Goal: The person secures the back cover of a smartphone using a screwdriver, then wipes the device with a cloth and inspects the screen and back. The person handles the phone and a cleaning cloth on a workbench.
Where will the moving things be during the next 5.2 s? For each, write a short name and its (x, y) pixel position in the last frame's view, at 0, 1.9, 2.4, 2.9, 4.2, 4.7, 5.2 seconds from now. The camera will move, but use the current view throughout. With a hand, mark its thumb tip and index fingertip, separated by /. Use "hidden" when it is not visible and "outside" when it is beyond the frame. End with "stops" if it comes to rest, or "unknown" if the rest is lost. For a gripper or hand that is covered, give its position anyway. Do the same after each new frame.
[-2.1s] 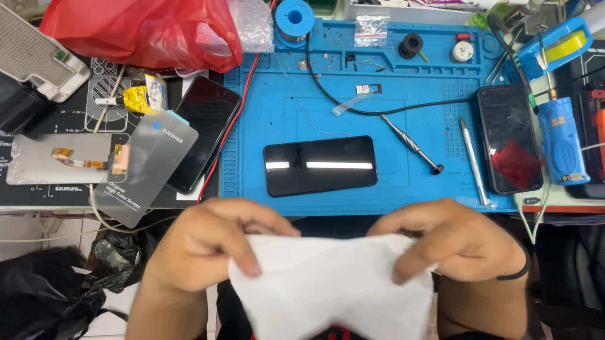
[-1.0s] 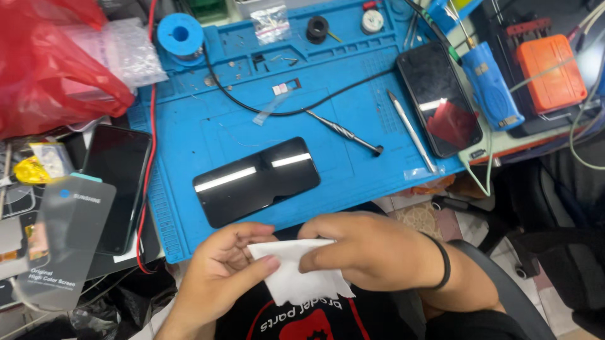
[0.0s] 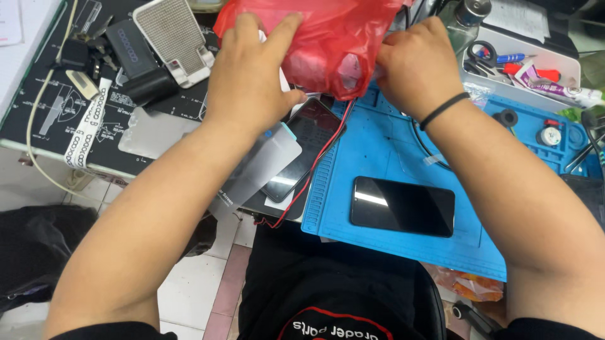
white cleaning cloth: (283, 83) hidden hidden (452, 299) hidden hidden (469, 55)
red plastic bag with bubble wrap: (317, 40) hidden (260, 41) stops
right hand: (385, 77)/(382, 67) outside unknown

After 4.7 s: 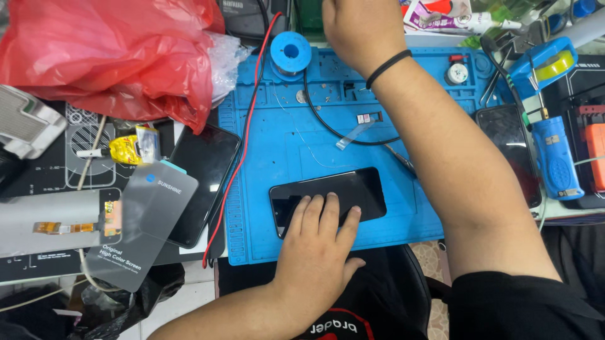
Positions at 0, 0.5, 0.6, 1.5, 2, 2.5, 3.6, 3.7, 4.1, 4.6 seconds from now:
white cleaning cloth: hidden (348, 11) (375, 14) (388, 211) (383, 196) (383, 210) stops
red plastic bag with bubble wrap: (113, 59) (113, 59) (113, 59) (113, 59) (113, 59) (113, 59) (113, 59) (98, 45) (51, 21) (84, 59)
left hand: (361, 264)/(357, 207) (358, 264)/(353, 207) (358, 264)/(352, 207) (366, 273)/(359, 211) (369, 276)/(361, 216) (370, 278)/(362, 219) (232, 120)/(185, 57) (207, 92)/(167, 32) (32, 7)/outside (86, 86)/(27, 55)

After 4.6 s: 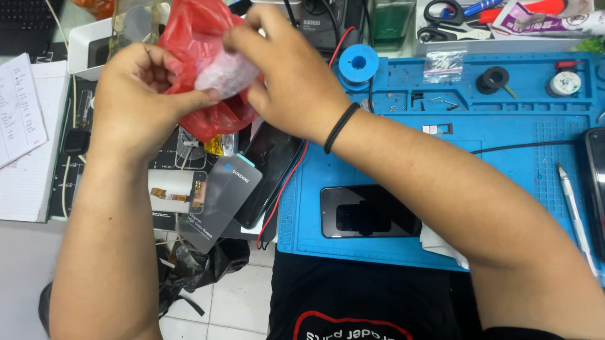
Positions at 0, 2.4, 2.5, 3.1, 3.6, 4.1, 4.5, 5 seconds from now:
white cleaning cloth: (441, 246) (441, 246) (441, 246) (441, 246) (441, 246) (455, 210) (448, 203) (453, 196)
red plastic bag with bubble wrap: (210, 71) (224, 66) stops
paper receipt: hidden outside outside outside (502, 20) (501, 35) stops
left hand: (209, 92)/(177, 69) (387, 291)/(394, 288) (393, 293)/(397, 287) (413, 289)/(407, 243) (418, 292)/(402, 226) (429, 315)/(407, 233) stops
right hand: (257, 78)/(235, 48) outside outside outside (529, 35)/outside (426, 238)/(455, 203) (427, 225)/(452, 195) (435, 226)/(446, 199)

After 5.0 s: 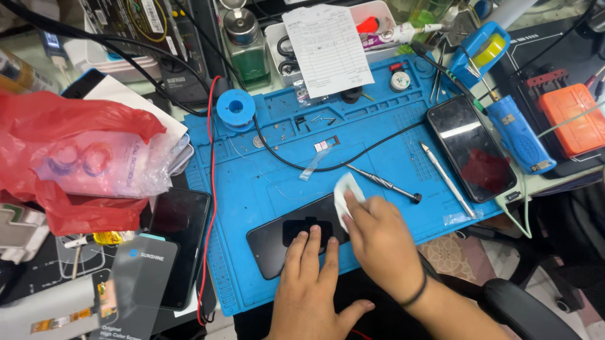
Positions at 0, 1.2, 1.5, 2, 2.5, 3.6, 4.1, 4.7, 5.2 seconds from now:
white cleaning cloth: (347, 196) (280, 214) (321, 202) (295, 218) (324, 208) (273, 224) (338, 200) (350, 230) (339, 233)
left hand: (370, 307)/(330, 243) (365, 307)/(328, 247) (368, 316)/(337, 250) (360, 330)/(319, 257) (366, 330)/(323, 257) (365, 320)/(323, 250) (363, 323)/(325, 252) (295, 240)/(283, 212) (291, 236)/(279, 204)
right hand: (347, 225)/(346, 199) (306, 229)/(280, 218) (347, 211)/(318, 204) (322, 226)/(290, 219) (352, 214)/(335, 211) (298, 227)/(264, 228) (370, 209)/(346, 204) (365, 256)/(341, 249) (341, 258)/(319, 253)

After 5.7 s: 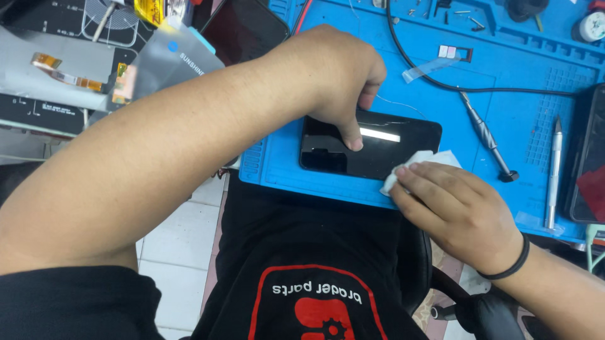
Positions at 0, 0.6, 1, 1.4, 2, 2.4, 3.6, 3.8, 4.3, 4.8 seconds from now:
white cleaning cloth: (418, 166) (358, 164) (394, 168) (412, 173) (457, 196) (427, 183) (479, 211) (467, 205) (455, 195) (457, 191)
black smartphone: (371, 146) (371, 146) (371, 146) (371, 146) (371, 146) (371, 146) (386, 136) (393, 75) (356, 123) (369, 144)
left hand: (349, 147)/(355, 101) (348, 149)/(353, 105) (356, 152)/(359, 105) (347, 152)/(351, 108) (357, 151)/(366, 103) (376, 248)/(398, 176) (386, 155)/(379, 122) (365, 54)/(369, 24) (329, 148)/(313, 145) (316, 206)/(316, 191)
right hand: (414, 202)/(397, 185) (343, 195)/(332, 173) (374, 195)/(360, 176) (390, 204)/(378, 183) (468, 221)/(454, 198) (419, 188)/(428, 166) (491, 209)/(496, 198) (475, 204)/(478, 189) (464, 190)/(466, 177) (477, 191)/(472, 173)

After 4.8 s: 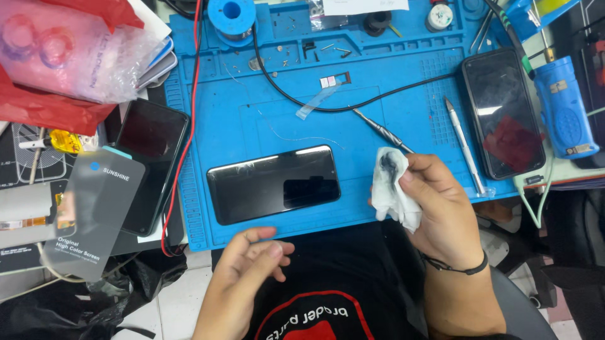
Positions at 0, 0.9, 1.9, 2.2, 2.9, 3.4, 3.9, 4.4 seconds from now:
white cleaning cloth: (392, 187) (352, 190) (349, 198) (346, 199) (346, 188) (331, 205) (320, 206) (283, 213)
black smartphone: (274, 184) (274, 184) (274, 184) (274, 184) (288, 185) (275, 187) stops
left hand: (276, 245)/(279, 229) (348, 276)/(325, 195) (345, 273)/(323, 198) (341, 267)/(322, 193) (280, 191)/(267, 155) (285, 191)/(264, 161) (289, 186)/(266, 158) (292, 184)/(272, 152)
right hand: (408, 181)/(398, 167) (344, 197)/(345, 174) (341, 205)/(340, 179) (338, 201)/(337, 175) (375, 219)/(358, 203) (357, 220)/(342, 211) (330, 220)/(310, 211) (297, 229)/(278, 217)

